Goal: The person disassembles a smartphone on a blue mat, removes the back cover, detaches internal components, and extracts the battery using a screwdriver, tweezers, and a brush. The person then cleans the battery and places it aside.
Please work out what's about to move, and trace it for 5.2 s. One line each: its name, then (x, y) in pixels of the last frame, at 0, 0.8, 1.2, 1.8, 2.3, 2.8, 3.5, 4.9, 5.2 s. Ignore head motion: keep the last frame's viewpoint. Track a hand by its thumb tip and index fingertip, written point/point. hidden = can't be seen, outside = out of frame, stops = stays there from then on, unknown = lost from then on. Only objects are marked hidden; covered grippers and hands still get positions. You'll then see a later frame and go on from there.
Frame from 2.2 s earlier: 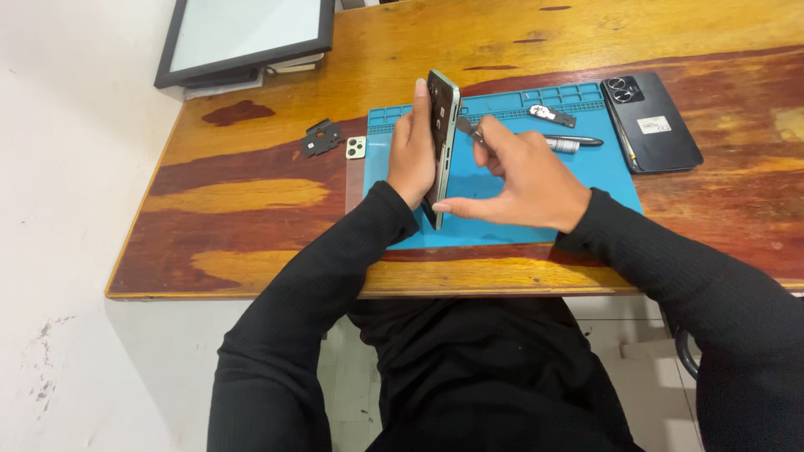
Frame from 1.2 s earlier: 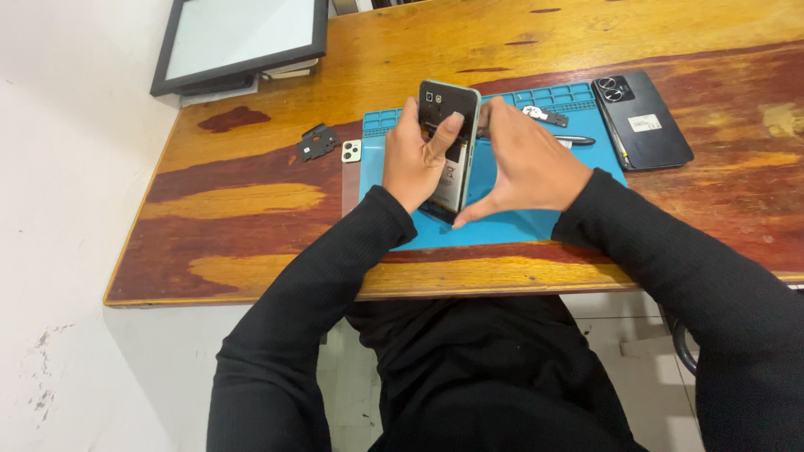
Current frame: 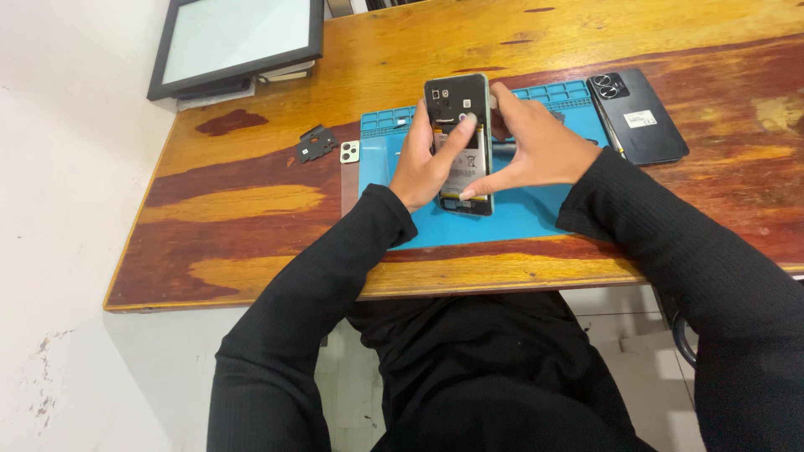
opened smartphone body with battery: (462, 147) (426, 153) (426, 158) (423, 159) (420, 156) (422, 157) (434, 160) (421, 105) (420, 103)
black phone midframe: (460, 128) (420, 139) (421, 141) (419, 140) (415, 139) (418, 140) (430, 142) (409, 88) (412, 85)
metal pry tool: (495, 126) (454, 145) (449, 144) (446, 149) (442, 156) (445, 159) (449, 156) (481, 135) (482, 137)
left hand: (470, 123)/(464, 94) (391, 101)/(430, 124) (392, 93)/(430, 130) (391, 97)/(427, 135) (385, 94)/(421, 130) (392, 95)/(424, 130) (403, 97)/(438, 123) (404, 75)/(415, 76) (427, 83)/(418, 71)
right hand: (467, 198)/(470, 102) (430, 225)/(438, 138) (444, 258)/(450, 172) (437, 240)/(459, 179) (433, 238)/(457, 186) (434, 240)/(456, 187) (433, 249)/(453, 178) (454, 178)/(485, 160) (461, 183)/(473, 146)

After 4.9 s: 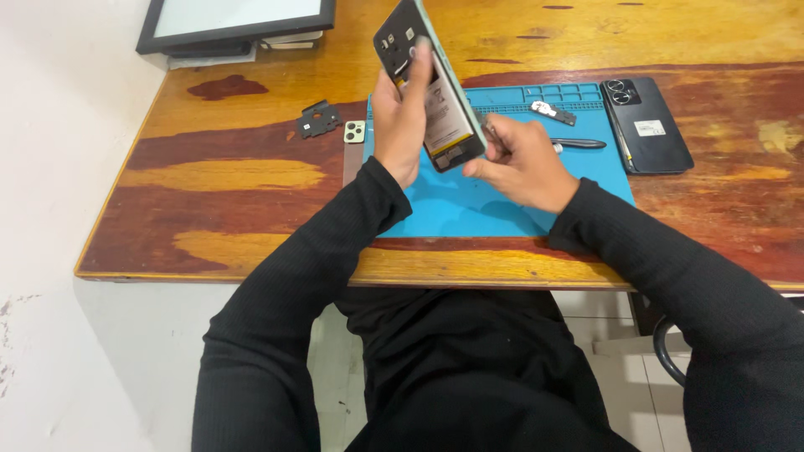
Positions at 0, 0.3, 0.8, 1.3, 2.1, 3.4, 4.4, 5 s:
opened smartphone body with battery: (432, 90) (433, 88) (447, 101) (435, 101) (431, 99) (407, 87) (428, 92) (451, 143)
black phone midframe: (422, 72) (427, 68) (446, 80) (432, 79) (425, 76) (395, 66) (422, 70) (456, 123)
metal pry tool: (489, 128) (492, 130) (485, 155) (471, 165) (478, 164) (472, 151) (507, 116) (528, 100)
left hand: (419, 57)/(428, 60) (443, 68)/(433, 54) (463, 84)/(461, 77) (446, 77)/(447, 77) (430, 71)/(437, 73) (391, 59)/(404, 60) (449, 74)/(426, 50) (465, 94)/(478, 106)
right hand: (457, 169)/(490, 155) (466, 175)/(481, 138) (452, 199)/(456, 167) (441, 196)/(447, 175) (443, 188)/(465, 176) (440, 160)/(457, 170) (469, 133)/(488, 123) (494, 106)/(489, 111)

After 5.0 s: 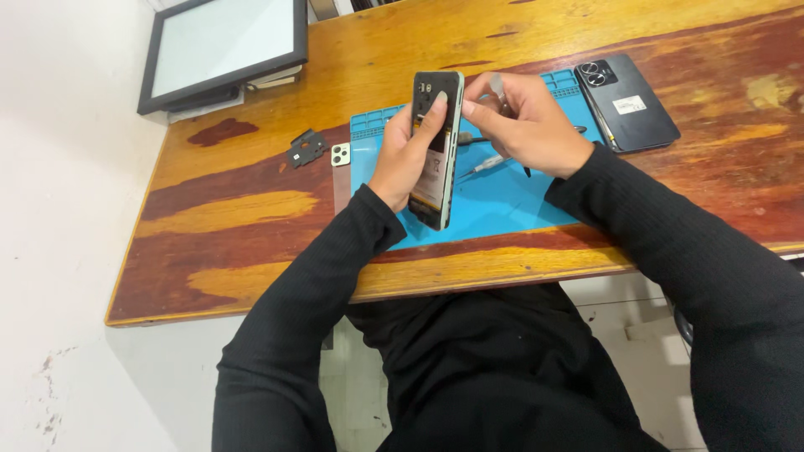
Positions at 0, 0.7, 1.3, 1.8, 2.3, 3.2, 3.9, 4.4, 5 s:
opened smartphone body with battery: (436, 151) (435, 156) (436, 166) (443, 158) (452, 140) (461, 144) (462, 128) stops
black phone midframe: (436, 131) (442, 132) (451, 140) (455, 133) (451, 119) (466, 122) (472, 114) stops
metal pry tool: (501, 98) (505, 97) (505, 103) (503, 90) (524, 74) (526, 70) (517, 84) (524, 79) (525, 80)
left hand: (440, 102)/(457, 110) (434, 109)/(456, 110) (434, 125)/(461, 126) (455, 134)/(459, 105) (470, 136)/(456, 99) (474, 155)/(476, 106) (478, 155)/(463, 82) (479, 156)/(465, 81) (467, 159)/(466, 89)
right hand: (469, 109)/(466, 115) (466, 110)/(461, 108) (467, 119)/(449, 77) (476, 101)/(458, 78) (483, 79)/(477, 60) (483, 71)/(482, 64) (469, 98)/(473, 59) (474, 85)/(478, 49) (471, 83)/(480, 47)

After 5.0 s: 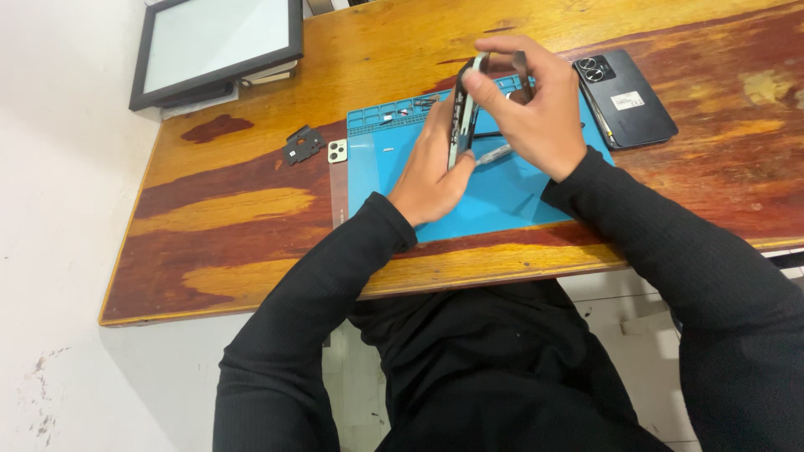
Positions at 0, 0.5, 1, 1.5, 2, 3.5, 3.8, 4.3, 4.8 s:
opened smartphone body with battery: (457, 123) (416, 109) (387, 100) (389, 99) (390, 105) (406, 120) stops
black phone midframe: (472, 108) (499, 90) (620, 72) (603, 88) (612, 96) stops
metal pry tool: (523, 75) (541, 50) (582, 33) (610, 22) hidden (462, 137) (458, 142) (455, 152) (452, 158)
left hand: (465, 155)/(464, 85) (433, 114)/(431, 79) (396, 104)/(397, 75) (400, 101)/(396, 65) (399, 93)/(405, 82) (422, 91)/(406, 89) (415, 89)/(403, 89) (409, 87)/(396, 89) (417, 93)/(403, 91)
right hand: (469, 78)/(478, 42) (484, 75)/(521, 15) (583, 32)/(628, 14) (554, 57)/(617, 28) unknown

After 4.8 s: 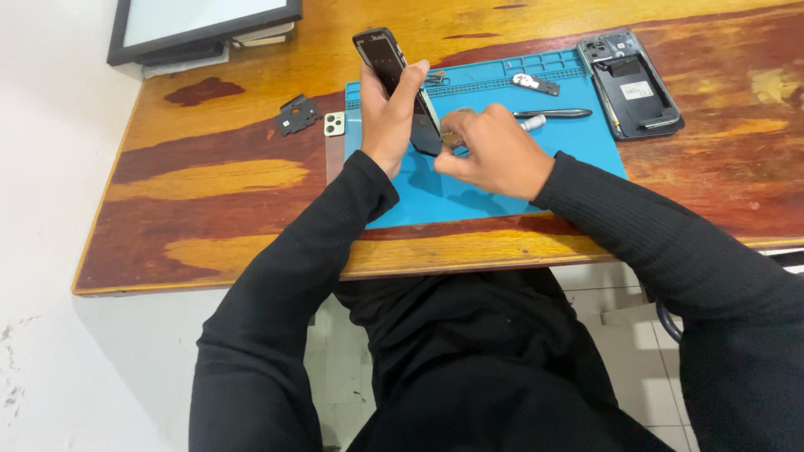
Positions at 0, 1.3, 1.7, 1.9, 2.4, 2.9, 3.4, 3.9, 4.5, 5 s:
opened smartphone body with battery: (401, 93) (385, 98) (387, 96) (389, 97) (388, 100) (404, 102) (401, 108) stops
metal pry tool: (452, 139) (475, 116) (474, 115) (472, 115) (475, 112) (632, 28) (638, 56) (633, 61) (628, 55) (627, 55)
pale green side trim strip: (431, 114) (444, 92) (443, 92) (441, 93) (444, 94) (597, 43) (611, 91) stops
left hand: (421, 68)/(405, 64) (372, 60)/(398, 55) (376, 62)/(405, 53) (380, 66)/(409, 53) (386, 68)/(404, 58) (405, 63)/(414, 66) (402, 67)/(412, 72) stops
right hand: (443, 154)/(449, 135) (449, 121)/(464, 116) (448, 122)/(463, 118) (448, 121)/(464, 126) (456, 120)/(480, 121) (603, 69)/(617, 52) (627, 90)/(645, 92) (622, 92)/(644, 93) (619, 78)/(641, 73) (619, 81)/(635, 76)

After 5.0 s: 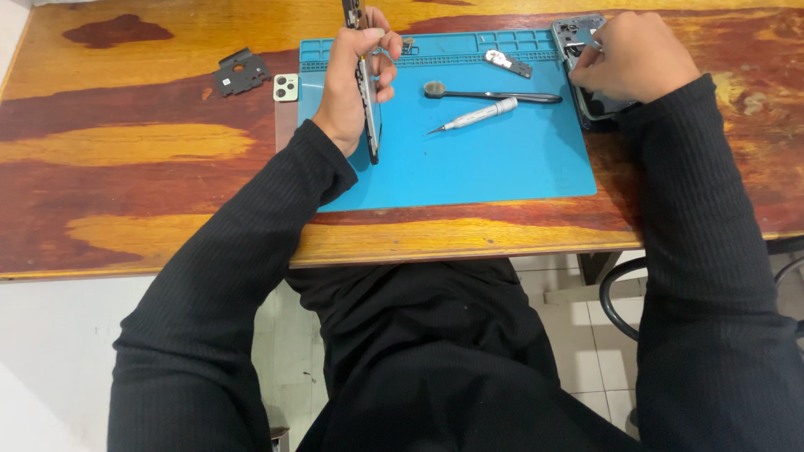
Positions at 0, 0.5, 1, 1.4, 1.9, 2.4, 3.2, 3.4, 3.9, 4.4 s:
metal pry tool: (593, 43) (592, 44) (592, 45) (592, 43) (591, 44) (625, 50) (652, 60) (649, 62) (641, 64) (639, 45)
right hand: (583, 69)/(597, 65) (578, 76)/(596, 70) (579, 77)/(596, 72) (578, 77)/(593, 73) (576, 76)/(594, 72) (604, 88)/(623, 82) (618, 119)/(658, 74) (613, 123)/(654, 80) (613, 110)/(654, 64) (603, 65)/(631, 42)

